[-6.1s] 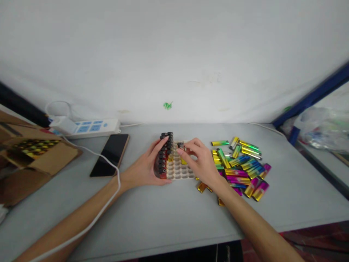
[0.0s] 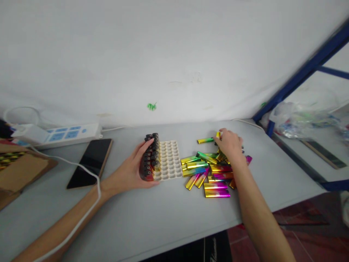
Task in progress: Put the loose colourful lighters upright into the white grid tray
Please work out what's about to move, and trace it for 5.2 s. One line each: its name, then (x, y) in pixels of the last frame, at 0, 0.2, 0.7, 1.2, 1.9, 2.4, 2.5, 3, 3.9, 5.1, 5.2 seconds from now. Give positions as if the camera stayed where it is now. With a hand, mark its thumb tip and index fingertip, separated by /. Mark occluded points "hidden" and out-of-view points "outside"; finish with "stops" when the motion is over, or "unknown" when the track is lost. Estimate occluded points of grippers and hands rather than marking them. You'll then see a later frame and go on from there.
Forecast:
gold lighter: (219, 136) (215, 132) (192, 136) (176, 150) (181, 154) (169, 161) (166, 166) (159, 168) (157, 171) stops
right hand: (216, 137)/(219, 133) (214, 133)/(215, 129) (188, 134)/(190, 135) (171, 145)/(175, 156) (177, 139)/(181, 157) (165, 156)/(166, 159) (162, 160)/(164, 161) (160, 168)/(163, 171) (189, 144)/(191, 148) (212, 156)/(209, 144) (211, 154)/(206, 144)

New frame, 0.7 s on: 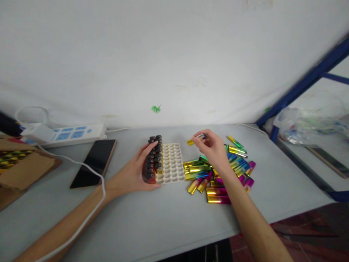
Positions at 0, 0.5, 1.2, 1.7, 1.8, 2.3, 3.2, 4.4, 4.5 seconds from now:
gold lighter: (196, 140) (180, 153) (184, 157) (172, 164) (170, 169) (162, 171) (159, 173) stops
pile of colourful lighters: (221, 173) (221, 173) (221, 173) (221, 173) (221, 173) (221, 173) (221, 173) (215, 170) (215, 169)
right hand: (191, 137)/(193, 138) (175, 148)/(178, 158) (181, 142)/(184, 160) (169, 159)/(169, 162) (165, 163)/(167, 164) (163, 171)/(166, 173) (192, 147)/(194, 151) (215, 160)/(212, 148) (214, 158)/(209, 147)

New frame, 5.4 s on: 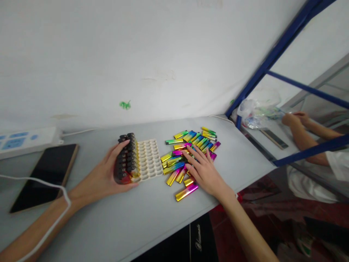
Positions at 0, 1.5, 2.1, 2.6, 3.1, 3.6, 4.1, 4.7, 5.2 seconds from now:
gold metallic lighter: (209, 136) (209, 135) (172, 128) (164, 142) (179, 140) (174, 139) (174, 139) hidden hidden
green and gold lighter: (174, 142) (174, 142) (174, 142) (174, 142) (174, 142) (174, 142) (174, 142) (165, 135) (165, 127)
left hand: (136, 177)/(129, 140) (136, 178)/(129, 141) (138, 182)/(130, 141) stops
right hand: (186, 166)/(181, 151) (209, 136)/(213, 138) (169, 120)/(170, 125) (157, 141)/(157, 142) (176, 140)/(173, 140) (185, 136)/(181, 134) (176, 139)/(173, 139) (167, 139)/(165, 137) (167, 124)/(167, 122)

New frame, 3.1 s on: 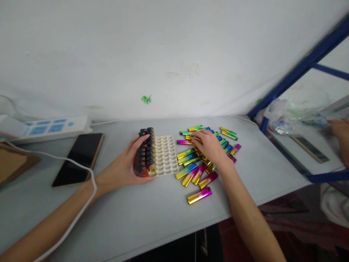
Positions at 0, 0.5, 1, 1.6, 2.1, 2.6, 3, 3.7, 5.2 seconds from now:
green and gold lighter: (187, 133) (187, 133) (187, 133) (187, 134) (190, 127) (172, 143) (175, 143) (171, 137) (158, 134)
right hand: (192, 138)/(188, 137) (202, 135)/(198, 132) (192, 137)/(189, 137) (183, 136)/(180, 134) (186, 121)/(185, 119) (166, 129)/(171, 148) (164, 136)/(173, 149) (164, 137)/(161, 134) (176, 131)/(173, 129)

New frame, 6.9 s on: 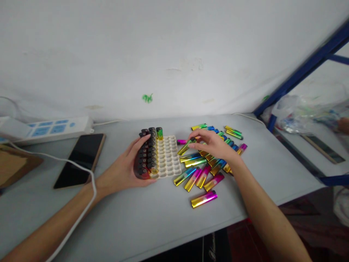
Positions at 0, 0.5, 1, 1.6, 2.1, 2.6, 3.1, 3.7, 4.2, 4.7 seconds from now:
green and gold lighter: (185, 147) (185, 141) (187, 146) (172, 147) (167, 139) (161, 138) stops
right hand: (188, 146)/(188, 142) (180, 134)/(180, 140) (178, 140)/(189, 151) (167, 142)/(177, 151) (163, 137)/(166, 141) (158, 135)/(163, 137) (161, 139)/(165, 138) (177, 131)/(179, 134) (199, 136)/(198, 138) (200, 162)/(196, 158)

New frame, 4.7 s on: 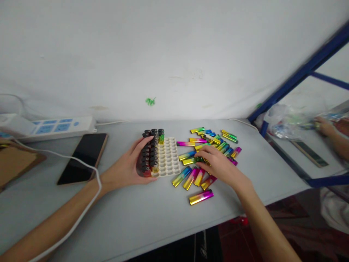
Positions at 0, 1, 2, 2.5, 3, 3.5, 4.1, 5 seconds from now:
green and gold lighter: (193, 161) (186, 140) (185, 145) (169, 141) (162, 140) stops
green and gold lighter: (197, 130) (197, 130) (197, 130) (197, 130) (197, 130) (197, 130) (196, 128) (184, 141)
right hand: (198, 163)/(194, 159) (187, 128)/(180, 134) (175, 141)/(182, 149) (167, 139)/(175, 147) (162, 140)/(165, 144) (159, 141)/(163, 145) (195, 132)/(196, 129) (178, 134)/(179, 145)

